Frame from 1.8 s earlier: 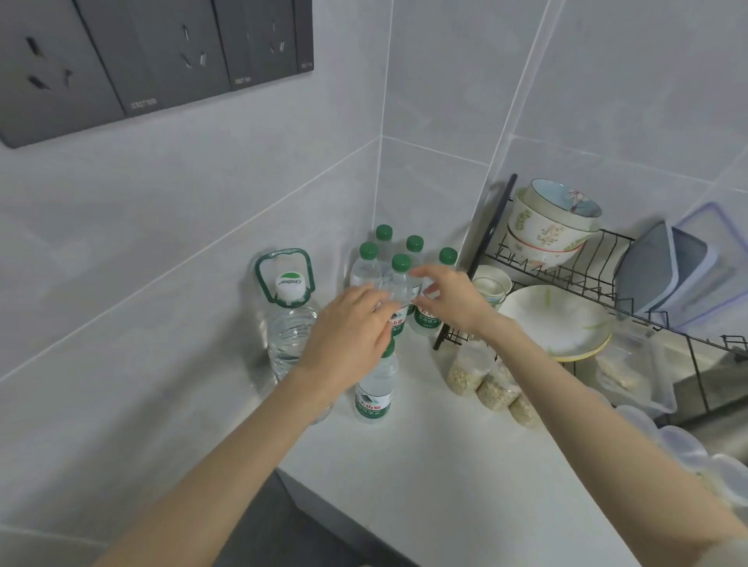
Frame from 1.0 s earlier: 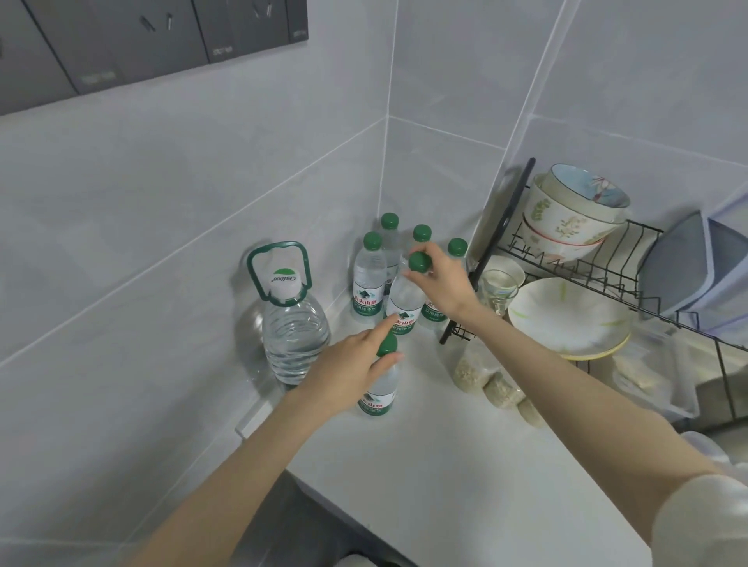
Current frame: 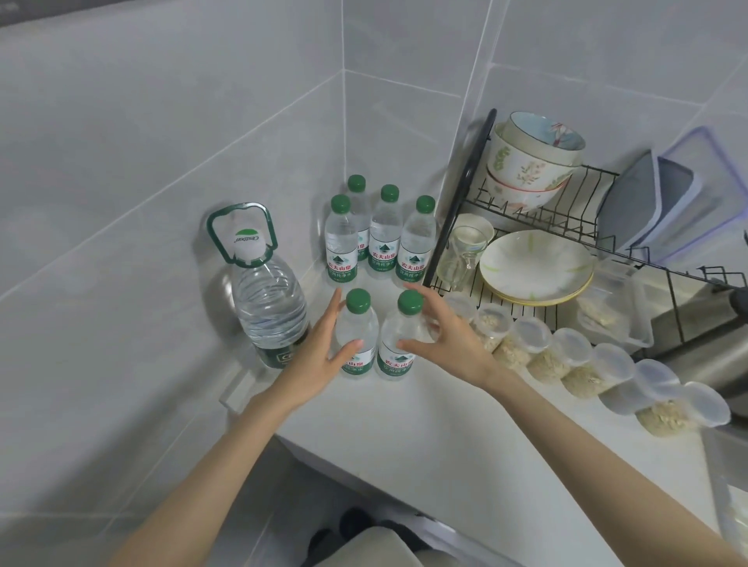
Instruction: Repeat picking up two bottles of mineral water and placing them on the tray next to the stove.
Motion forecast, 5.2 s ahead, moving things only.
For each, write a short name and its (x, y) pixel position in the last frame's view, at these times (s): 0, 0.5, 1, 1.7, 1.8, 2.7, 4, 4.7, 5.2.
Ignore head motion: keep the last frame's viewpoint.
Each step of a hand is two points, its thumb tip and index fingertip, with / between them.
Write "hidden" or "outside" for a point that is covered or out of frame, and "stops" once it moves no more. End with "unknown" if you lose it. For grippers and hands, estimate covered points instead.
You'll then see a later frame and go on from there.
small green-capped water bottle: (356, 336) (357, 333) (363, 329) (422, 335) (446, 362) hidden hidden hidden hidden
small green-capped water bottle: (400, 337) (401, 334) (408, 316) (496, 339) (529, 376) hidden hidden hidden hidden
left hand: (367, 341)/(341, 288) (372, 363)/(349, 319) (379, 360)/(361, 319) (433, 378)/(425, 317) (457, 413)/(444, 340) unknown
right hand: (397, 345)/(403, 290) (388, 366)/(409, 322) (393, 345)/(414, 301) (467, 375)/(500, 317) (494, 410)/(533, 347) unknown

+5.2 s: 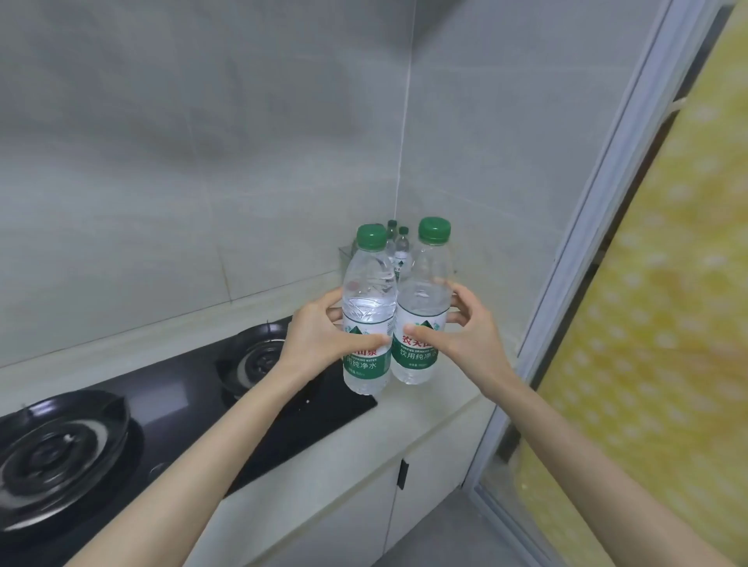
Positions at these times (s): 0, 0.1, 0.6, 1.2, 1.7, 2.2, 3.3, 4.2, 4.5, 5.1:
small green-capped water bottle: (368, 311) (377, 291) (394, 238) (391, 236) (383, 249) (383, 249) (383, 249) (387, 248) (394, 243) (407, 252)
small green-capped water bottle: (423, 303) (424, 283) (429, 230) (433, 221) (412, 254) (402, 276) (417, 260) stops
left hand: (390, 344)/(369, 293) (396, 318)/(377, 274) (406, 252)/(397, 224) (410, 242)/(393, 224) (403, 254)/(386, 235) (403, 254)/(385, 234) (402, 255)/(383, 235) (404, 257)/(388, 234) (406, 256)/(390, 231) (403, 288)/(381, 273)
right hand: (405, 331)/(429, 282) (410, 307)/(432, 264) (420, 245)/(431, 218) (429, 230)/(438, 213) (409, 261)/(414, 245) (403, 284)/(402, 266) (416, 246)/(409, 241) (401, 203)/(391, 197) (399, 216)/(392, 204) (406, 234)/(401, 221)

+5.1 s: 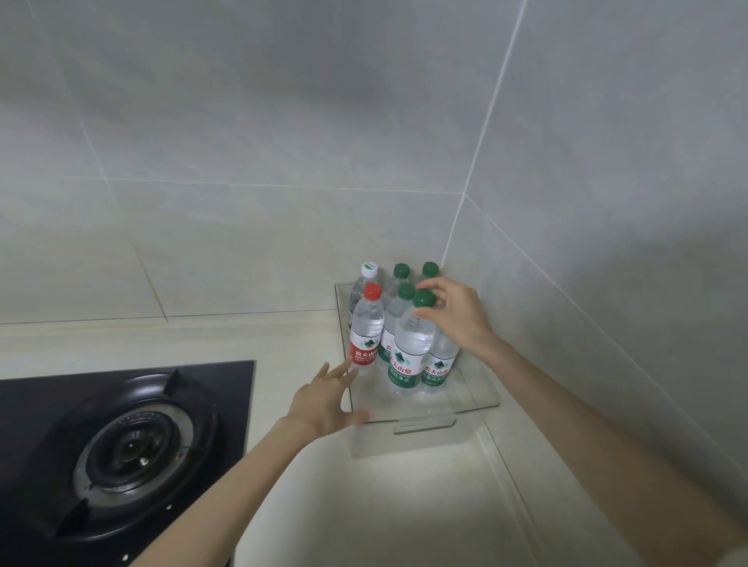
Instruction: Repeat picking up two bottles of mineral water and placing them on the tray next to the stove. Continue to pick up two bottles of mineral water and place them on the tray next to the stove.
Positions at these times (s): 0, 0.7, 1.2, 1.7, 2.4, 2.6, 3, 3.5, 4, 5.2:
left hand: (372, 412)/(357, 363) (373, 413)/(358, 365) (363, 389)/(359, 339) (298, 432)/(304, 386) unknown
right hand: (413, 315)/(417, 287) (415, 331)/(417, 307) (419, 339)/(417, 303) (397, 424)/(394, 382) unknown

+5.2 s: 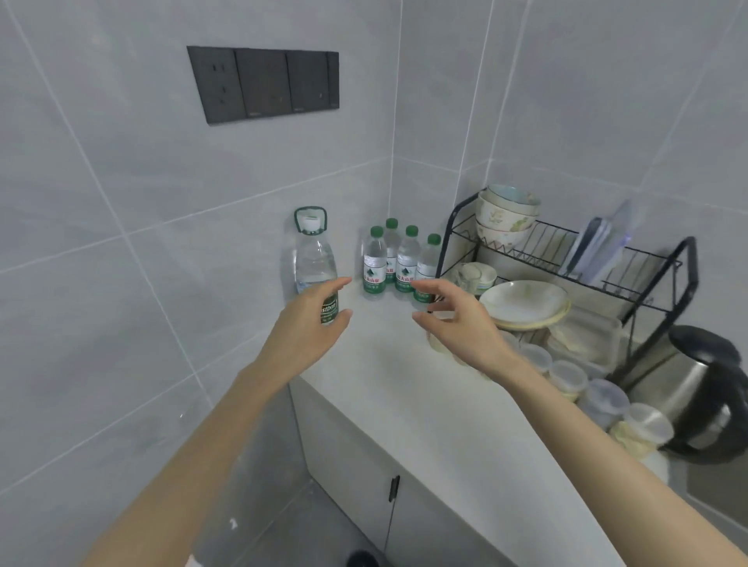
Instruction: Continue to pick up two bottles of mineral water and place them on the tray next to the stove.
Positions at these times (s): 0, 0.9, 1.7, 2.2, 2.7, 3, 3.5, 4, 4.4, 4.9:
small green-capped water bottle: (374, 262) (374, 262) (360, 280) (356, 284) (358, 285) (358, 285) (358, 285) (358, 285) (355, 283) (372, 287)
small green-capped water bottle: (407, 261) (407, 261) (407, 261) (407, 261) (404, 263) (397, 261) (398, 288) stops
left hand: (349, 312)/(350, 278) (335, 223)/(334, 220) (330, 235)/(336, 227) (328, 235)/(335, 230) (329, 235)/(335, 230) (328, 236)/(333, 230) (331, 231)/(335, 227) (327, 229)/(332, 223) (326, 231)/(329, 226) (323, 231)/(326, 226)
right hand: (413, 311)/(410, 282) (371, 238)/(374, 218) (355, 255)/(358, 246) (349, 256)/(349, 249) (404, 236)/(407, 228) (396, 240)/(395, 234) (397, 263)/(400, 253) (394, 262)/(394, 250) (350, 259)/(353, 251) (370, 268)/(376, 262)

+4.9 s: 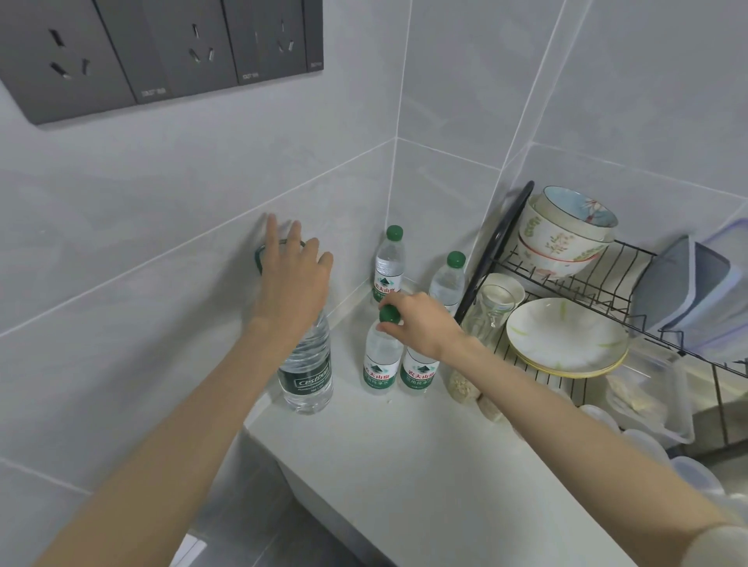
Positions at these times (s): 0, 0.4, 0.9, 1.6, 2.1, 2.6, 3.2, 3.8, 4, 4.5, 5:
small green-capped water bottle: (383, 351) (385, 349) (386, 343) (388, 341) (429, 355) (654, 555) hidden hidden hidden hidden hidden
small green-capped water bottle: (420, 360) (420, 360) (426, 343) (431, 339) (490, 376) outside hidden hidden hidden hidden hidden
left hand: (307, 275)/(310, 264) (352, 338)/(364, 299) (406, 376)/(372, 318) (402, 370)/(385, 321) (439, 401)/(430, 331) outside/(681, 497) unknown
right hand: (380, 323)/(386, 310) (403, 313)/(408, 277) (408, 374)/(445, 312) (415, 364)/(446, 313) (463, 397)/(523, 338) outside unknown

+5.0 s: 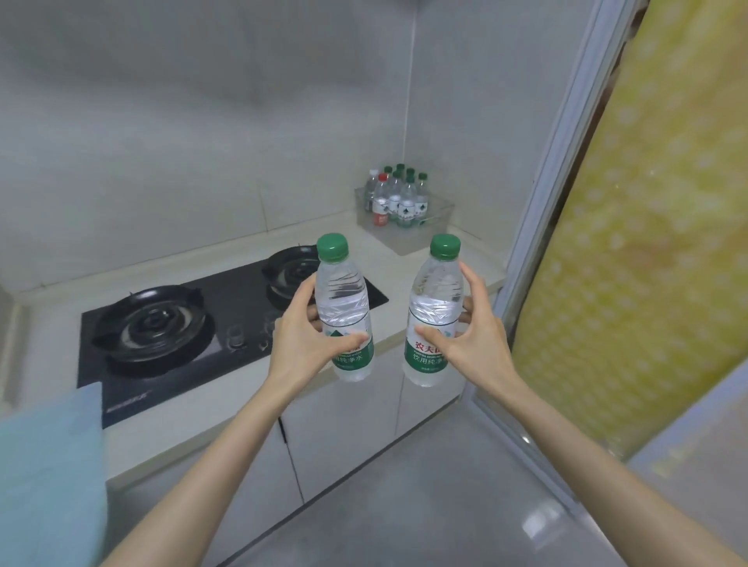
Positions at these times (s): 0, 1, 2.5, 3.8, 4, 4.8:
small green-capped water bottle: (344, 309) (393, 185) (403, 175) (401, 176) (400, 177) (405, 171)
small green-capped water bottle: (434, 311) (454, 194) (411, 217) (397, 207) (396, 207) (414, 180)
left hand: (368, 342)/(331, 275) (406, 197)/(384, 172) (412, 186)/(396, 162) stops
right hand: (416, 332)/(452, 261) (445, 189)/(461, 158) (417, 214)/(417, 198) (397, 189)/(397, 185) (396, 189)/(393, 184) (401, 153)/(395, 144)

